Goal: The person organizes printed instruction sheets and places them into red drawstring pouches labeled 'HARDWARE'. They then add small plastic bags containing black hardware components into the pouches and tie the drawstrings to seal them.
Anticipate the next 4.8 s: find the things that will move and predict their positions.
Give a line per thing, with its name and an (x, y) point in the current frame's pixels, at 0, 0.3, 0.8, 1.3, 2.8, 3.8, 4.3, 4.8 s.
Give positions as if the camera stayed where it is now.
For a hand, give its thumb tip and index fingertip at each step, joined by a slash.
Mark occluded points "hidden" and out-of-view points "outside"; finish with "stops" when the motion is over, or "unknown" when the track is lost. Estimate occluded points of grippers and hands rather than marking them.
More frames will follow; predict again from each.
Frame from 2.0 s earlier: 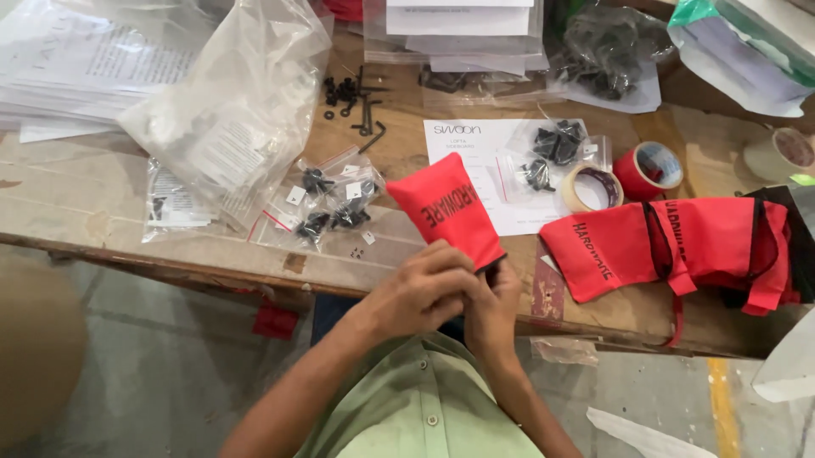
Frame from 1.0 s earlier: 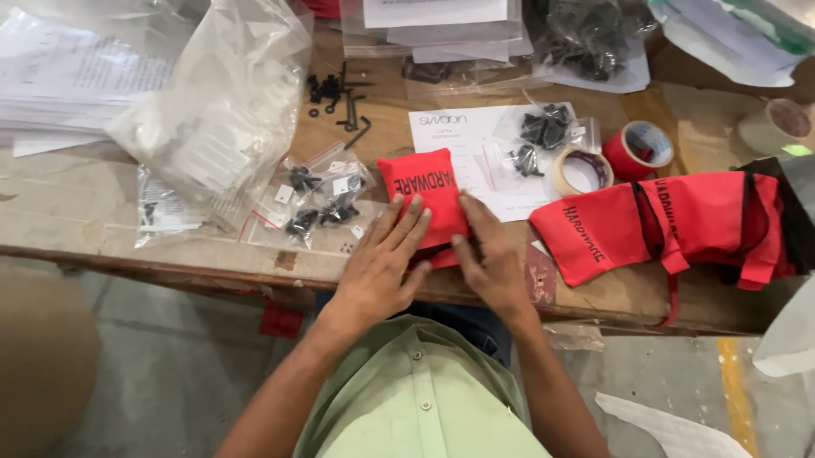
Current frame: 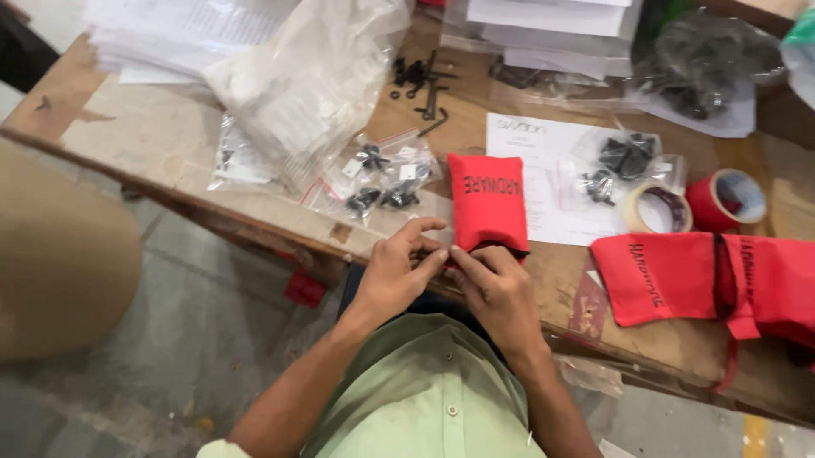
long red ribbon: hidden hidden (277, 252) (277, 252) (308, 294) (370, 329) (409, 318) (484, 301)
left hand: (445, 255)/(445, 225) (445, 254)/(451, 230) (450, 260)/(453, 235) (450, 256)/(442, 247) (360, 309)/(380, 320) (316, 258)/(336, 264) (375, 342)/(358, 317) (468, 390)/(480, 367)
right hand: (458, 272)/(458, 247) (455, 272)/(458, 249) (462, 268)/(459, 245) (483, 268)/(486, 255) (434, 351)/(454, 300) (505, 404)/(495, 408) (570, 360)/(559, 339) (587, 306)/(592, 305)

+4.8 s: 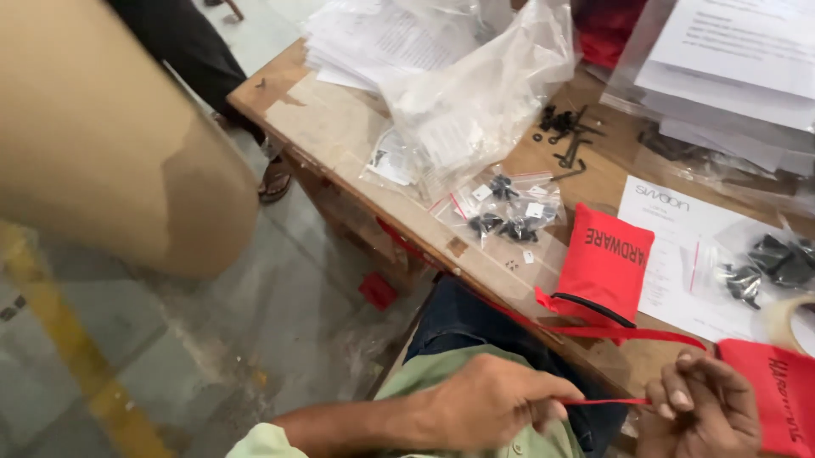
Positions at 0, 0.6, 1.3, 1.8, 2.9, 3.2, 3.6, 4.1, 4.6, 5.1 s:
red HARDWARE pouch with black zipper: (604, 267) (604, 267) (604, 267) (604, 267) (593, 253) (599, 256) stops
long red ribbon: (605, 335) (646, 328) (650, 389) (622, 375) (603, 354) (603, 356) (594, 355) (602, 345) (574, 347) (561, 338)
left hand: (555, 419)/(574, 402) (589, 373)/(584, 333) (588, 363)/(646, 357) (572, 364)/(565, 357) (557, 335)/(557, 317) (553, 339)/(553, 314) (557, 326)/(559, 322) (556, 325)/(561, 331) (559, 326)/(560, 329) (550, 320)/(557, 311)
right hand: (694, 381)/(703, 381) (590, 373)/(628, 354) (588, 384)/(576, 383) (557, 386)/(565, 369) (603, 379)/(603, 375) (598, 373)/(599, 369) (594, 371)/(594, 366) (588, 356)/(588, 352) (568, 352)/(599, 328) (566, 348)/(620, 306)

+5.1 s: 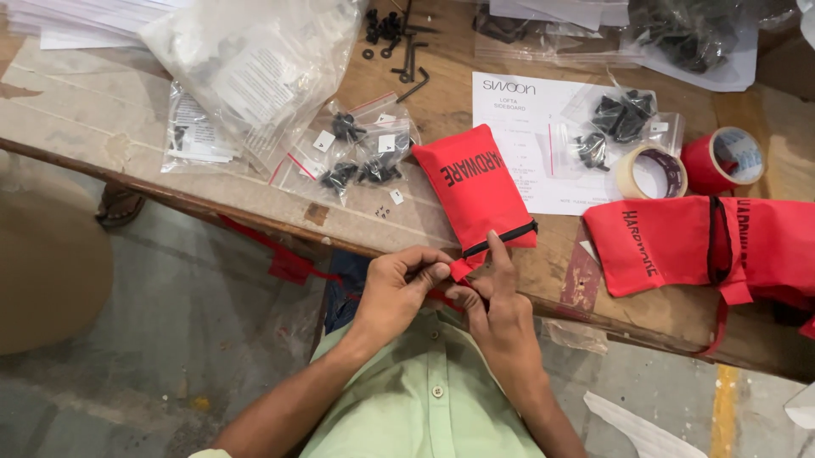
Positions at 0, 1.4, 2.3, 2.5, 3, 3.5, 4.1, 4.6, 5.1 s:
red HARDWARE pouch with black zipper: (476, 191) (548, 208) (549, 147) (544, 162) (505, 212) (510, 194) (508, 195) (512, 187) (511, 186)
long red ribbon: (442, 296) (528, 243) (408, 202) (429, 255) (278, 260) (264, 252) (270, 257) (405, 242) (410, 250)
left hand: (443, 268)/(448, 257) (504, 255)/(521, 225) (522, 166)/(502, 169) (469, 180)/(482, 182) (465, 194)/(470, 193) (439, 203)/(438, 187) (438, 203)/(434, 197) (432, 195)/(439, 197) (437, 197)/(444, 197)
right hand: (464, 290)/(501, 235) (545, 237)/(540, 221) (568, 158)/(560, 151) (506, 200)/(497, 184) (468, 176)/(465, 161) (449, 178)/(441, 180) (441, 184)/(440, 199) (456, 203)/(455, 184) (449, 217)/(451, 189)

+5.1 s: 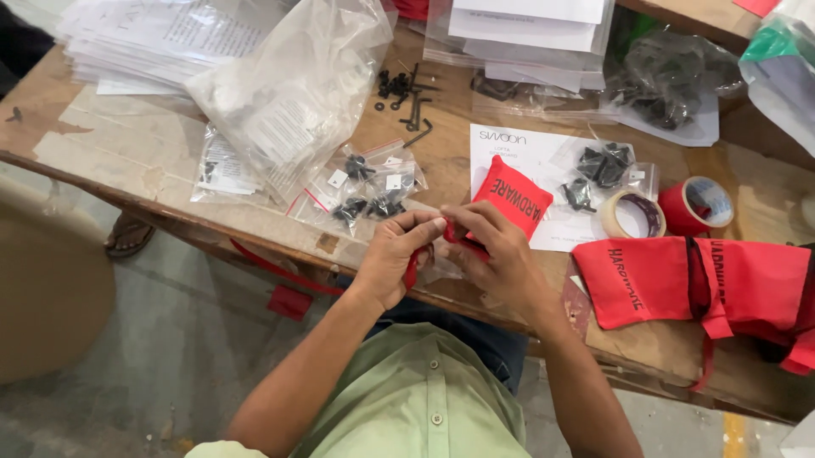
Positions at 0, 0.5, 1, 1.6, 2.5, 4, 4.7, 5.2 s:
long red ribbon: (411, 270) (443, 226) (410, 275) (433, 215) (429, 224) (437, 230) (406, 293) (437, 224)
left hand: (437, 222)/(444, 222) (437, 231)/(439, 230) (434, 219)/(442, 214) (432, 221)/(439, 214) (430, 227)/(435, 221) (432, 227)/(433, 220) (438, 227)/(442, 230) (428, 229)/(432, 233)
right hand: (448, 240)/(450, 213) (483, 214)/(473, 205) (450, 229)/(450, 218) (448, 216)/(438, 201) (440, 226)/(447, 183) (444, 228)/(440, 211) (470, 224)/(474, 213) (472, 251)/(480, 213)

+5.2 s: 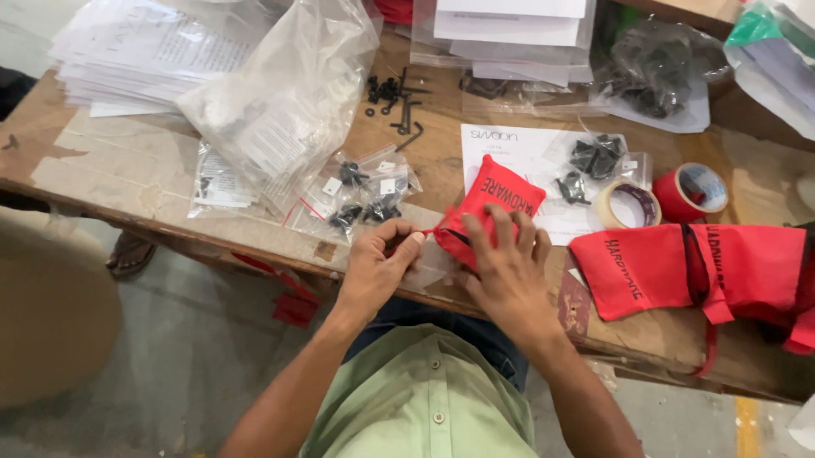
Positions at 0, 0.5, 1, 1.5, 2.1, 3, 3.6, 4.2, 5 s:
red HARDWARE pouch with black zipper: (492, 210) (509, 114) (523, 125) stops
long red ribbon: (428, 233) (456, 194) (453, 234) (453, 235) (459, 278) (490, 295) (449, 316) (447, 301) (449, 308)
small metal cutting blade: (574, 276) (574, 276) (574, 276) (574, 276) (532, 302) (462, 344) (491, 319) (498, 313) (506, 305)
left hand: (419, 239)/(423, 242) (433, 233)/(441, 235) (425, 320)/(429, 310) (431, 324)/(435, 315) (439, 375)/(446, 359) (446, 365)/(454, 303) (441, 356)/(466, 289) (436, 280)/(441, 285) (426, 291)/(416, 294)
right hand: (464, 258)/(468, 220) (528, 127)/(530, 105) (569, 294)/(588, 253) (512, 341)/(547, 282) (546, 341)/(541, 319) (473, 363)/(468, 353) (493, 339)/(492, 335) (458, 351)/(458, 348) (504, 327)/(501, 327)

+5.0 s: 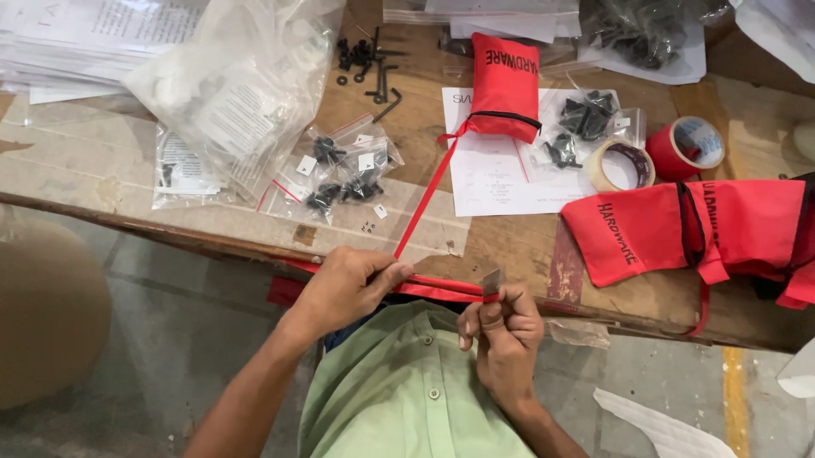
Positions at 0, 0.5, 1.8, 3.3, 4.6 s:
long red ribbon: (433, 288) (425, 276) (436, 223) (424, 260) (409, 245)
small metal cutting blade: (492, 284) (470, 294) (479, 266) (489, 260) (485, 263)
left hand: (408, 272)/(398, 274) (400, 245)/(381, 255) (391, 280)/(459, 222) (409, 275)/(388, 272) (392, 268)/(393, 259)
right hand: (491, 304)/(489, 303) (481, 310)/(482, 308) (508, 278)/(510, 277) (508, 279)/(498, 271) (514, 280)/(512, 278)

